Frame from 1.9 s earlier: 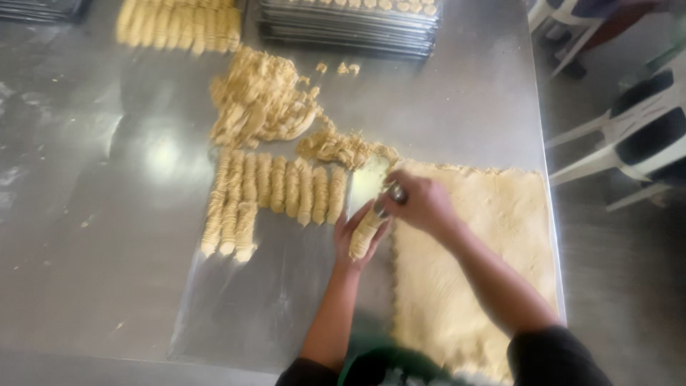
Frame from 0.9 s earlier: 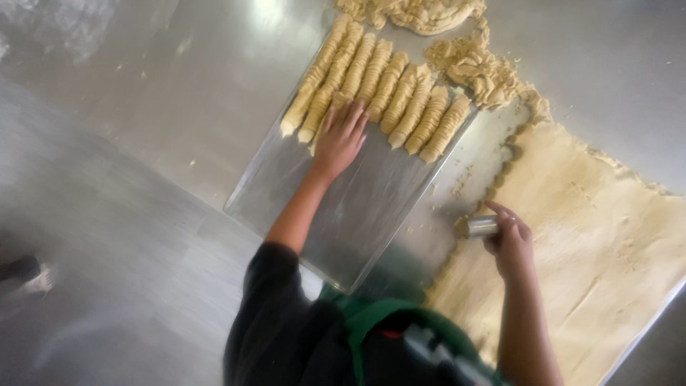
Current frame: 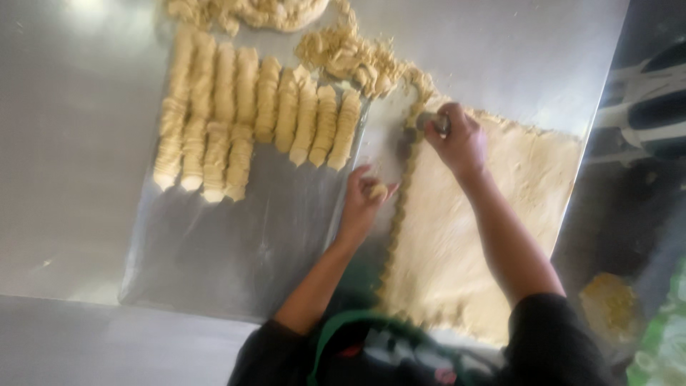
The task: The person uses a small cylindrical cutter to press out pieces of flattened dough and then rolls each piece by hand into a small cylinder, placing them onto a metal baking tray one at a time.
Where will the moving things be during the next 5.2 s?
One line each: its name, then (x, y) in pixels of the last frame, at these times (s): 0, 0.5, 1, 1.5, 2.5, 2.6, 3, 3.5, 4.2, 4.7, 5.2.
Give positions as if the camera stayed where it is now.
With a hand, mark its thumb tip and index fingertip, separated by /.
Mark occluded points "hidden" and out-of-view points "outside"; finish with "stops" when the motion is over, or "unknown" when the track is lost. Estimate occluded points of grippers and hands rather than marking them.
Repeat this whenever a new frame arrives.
cylindrical metal dough cutter: (433, 123) (428, 110) (449, 117) (451, 105) (426, 125) (431, 131) (417, 175) (429, 205) (350, 203) (389, 242) (448, 208)
ridged roll of dough pieces: (376, 192) (383, 176) (389, 161) (395, 145) (382, 174) (381, 177) (375, 189) (344, 217) (310, 231) (355, 228) (318, 263)
left hand: (385, 194)/(374, 170) (407, 142)/(413, 135) (418, 139)/(426, 131) (398, 130)/(404, 124) (415, 147)/(410, 121) (415, 150)/(416, 125) (373, 167)/(387, 162) (339, 209)/(349, 194) (310, 223)/(314, 206) (347, 221)/(349, 219) (314, 249)/(322, 241)
right hand: (431, 119)/(443, 112) (417, 109)/(428, 101) (461, 102)/(456, 104) (446, 103)/(461, 96) (425, 127)/(429, 121) (428, 129)/(430, 126) (409, 174)/(428, 159) (445, 189)/(442, 185) (350, 212)/(343, 198) (369, 217)/(368, 219) (467, 184)/(450, 165)

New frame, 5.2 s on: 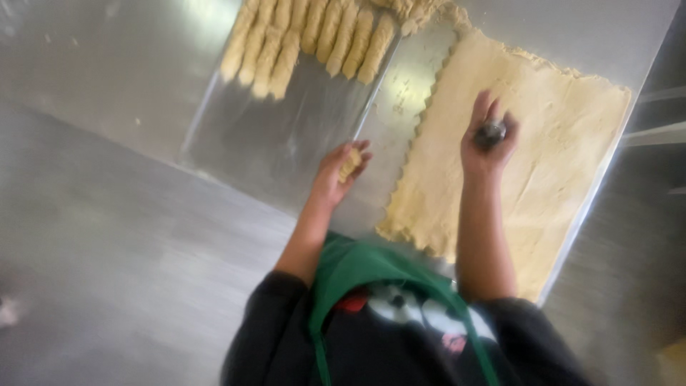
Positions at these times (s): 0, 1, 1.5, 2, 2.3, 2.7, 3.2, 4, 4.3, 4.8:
cylindrical metal dough cutter: (489, 134) (425, 189) (422, 191) (424, 179) (433, 180) (421, 183) (407, 182) (479, 163) (425, 173) (413, 156)
ridged roll of dough pieces: (349, 164) (357, 194) (400, 225) (382, 194) (375, 191) (371, 193) (385, 211) (379, 183) (356, 181) (372, 188)
left hand: (348, 148)/(357, 145) (364, 181)/(383, 175) (411, 214)/(411, 196) (394, 181)/(409, 175) (386, 185)/(397, 176) (379, 183)/(393, 179) (391, 185)/(407, 191) (371, 166)/(404, 165) (353, 172)/(382, 164) (377, 176)/(391, 167)
right hand: (516, 106)/(503, 89) (417, 189)/(432, 184) (425, 196)/(431, 187) (431, 171)/(440, 165) (430, 181)/(445, 172) (416, 185)/(429, 176) (411, 188)/(413, 175) (480, 157)/(486, 150) (420, 175)/(432, 166) (414, 168)/(418, 142)

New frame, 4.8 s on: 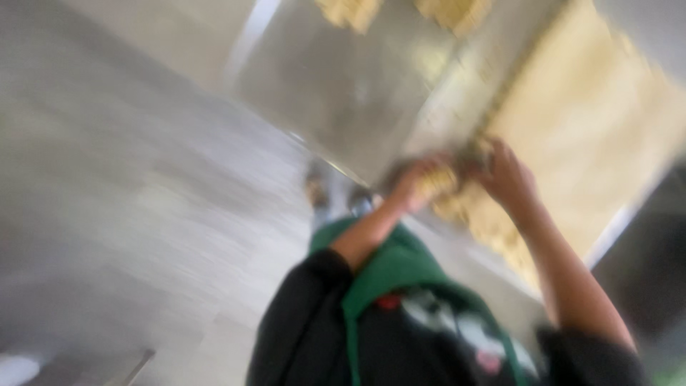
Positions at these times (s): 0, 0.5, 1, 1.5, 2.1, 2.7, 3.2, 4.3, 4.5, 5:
cylindrical metal dough cutter: (479, 158) (514, 126) (565, 109) (460, 163) (537, 158) (538, 154) (489, 154) (506, 132) (509, 135) (560, 132)
ridged roll of dough pieces: (436, 182) (460, 170) (457, 148) (381, 70) outside stops
left hand: (436, 168)/(450, 163) (485, 140)/(496, 138) (447, 94)/(489, 102) (379, 78)/(388, 54) (428, 172)/(452, 138) (447, 166)/(460, 133) (433, 152)/(441, 140) (489, 144)/(486, 124) (494, 136)/(497, 141) (466, 116)/(473, 120)
right hand: (476, 171)/(489, 145) (509, 129)/(526, 117) (578, 97)/(585, 84) (472, 149)/(469, 132) (577, 156)/(535, 170) (568, 151)/(561, 149) (484, 154)/(500, 147) (510, 130)/(524, 120) (525, 116)/(526, 119) (552, 132)/(571, 124)

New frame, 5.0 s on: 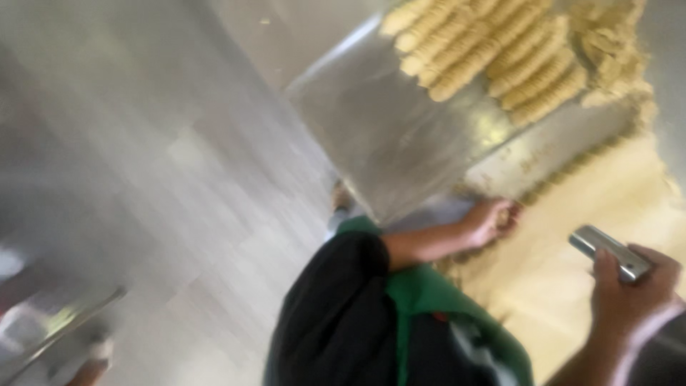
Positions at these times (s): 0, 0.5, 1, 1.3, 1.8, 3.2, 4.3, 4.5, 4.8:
cylindrical metal dough cutter: (609, 254) (520, 243) (511, 229) (525, 237) (563, 249) (563, 258) (542, 226) (530, 224) (549, 232)
ridged roll of dough pieces: (502, 218) (471, 228) (464, 258) (475, 251) (499, 236) (495, 258) (492, 235) (487, 236) (502, 245)
left hand: (514, 203)/(520, 209) (472, 207)/(485, 219) (472, 244)/(479, 230) (491, 248)/(504, 223) (507, 222)/(522, 228) (514, 248)/(526, 253) (493, 219)/(510, 222) (494, 213)/(511, 216) (521, 231)/(529, 215)
right hand: (601, 251)/(622, 251) (516, 242)/(532, 239) (507, 234)/(525, 221) (522, 235)/(521, 236) (560, 243)/(584, 244) (574, 250)/(568, 251) (534, 214)/(550, 216) (531, 230)/(543, 211) (547, 229)/(542, 232)

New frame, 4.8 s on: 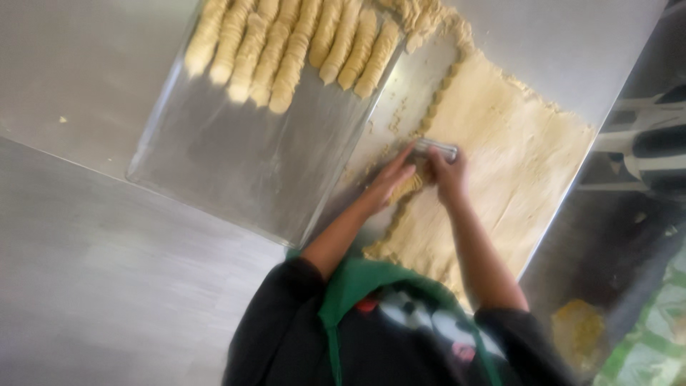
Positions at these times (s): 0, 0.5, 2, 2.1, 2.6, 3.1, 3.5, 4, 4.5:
cylindrical metal dough cutter: (436, 150) (461, 154) (437, 141) (440, 143) (441, 133) (462, 135) (449, 126) (441, 124) (479, 122)
ridged roll of dough pieces: (405, 188) (407, 174) (310, 90) stops
ridged roll of dough pieces: hidden hidden hidden hidden hidden (425, 142) (402, 156) (416, 162) (416, 156)
left hand: (411, 166)/(413, 145) (384, 143)/(429, 142) (393, 166)/(396, 147) (400, 174)/(404, 155) (411, 145)/(419, 137) (418, 122)/(428, 124) (400, 142)/(410, 140) (422, 147)/(421, 134) (436, 139)/(448, 135)
right hand: (433, 149)/(432, 152) (461, 145)/(474, 133) (431, 143)/(447, 133) (431, 135)/(444, 133) (436, 131)/(445, 131) (455, 133)/(476, 123) (442, 126)/(457, 115) (436, 136)/(452, 107) (485, 112)/(482, 115)

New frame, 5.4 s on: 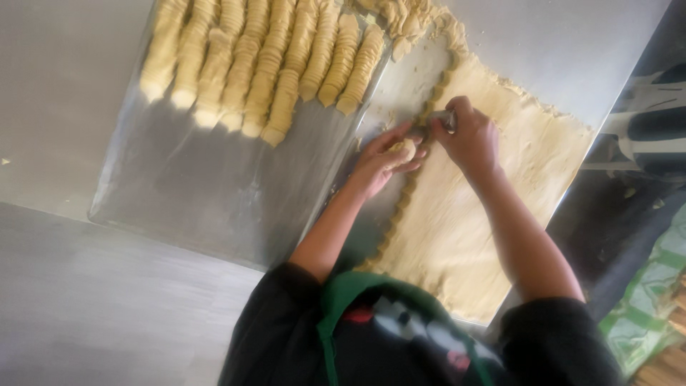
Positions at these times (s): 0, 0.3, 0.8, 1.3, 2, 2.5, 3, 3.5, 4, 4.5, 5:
cylindrical metal dough cutter: (442, 121) (444, 120) (454, 118) (477, 103) (457, 95) (439, 96) (473, 92) (470, 72) (462, 65) (469, 81) (478, 107)
ridged roll of dough pieces: (403, 150) (396, 157) (414, 155) (404, 147) (407, 146) (415, 142) (418, 121) (404, 120) (412, 119) (430, 112) (308, 97)
left hand: (406, 151)/(410, 125) (391, 133)/(414, 127) (425, 135)/(440, 127) (401, 127)/(421, 121) (406, 122)/(426, 116) (411, 101)/(427, 108) (409, 84)/(455, 85) (389, 85)/(422, 82) (394, 88)/(430, 94) (439, 86)/(445, 71) (302, 82)/(318, 63)
right hand: (434, 119)/(451, 110) (426, 126)/(445, 106) (477, 102)/(459, 114) (470, 99)/(491, 88) (446, 94)/(465, 86) (436, 104)/(447, 88) (474, 82)/(486, 79) (462, 66)/(486, 63) (453, 56)/(468, 56) (484, 70)/(467, 74) (501, 98)/(483, 103)

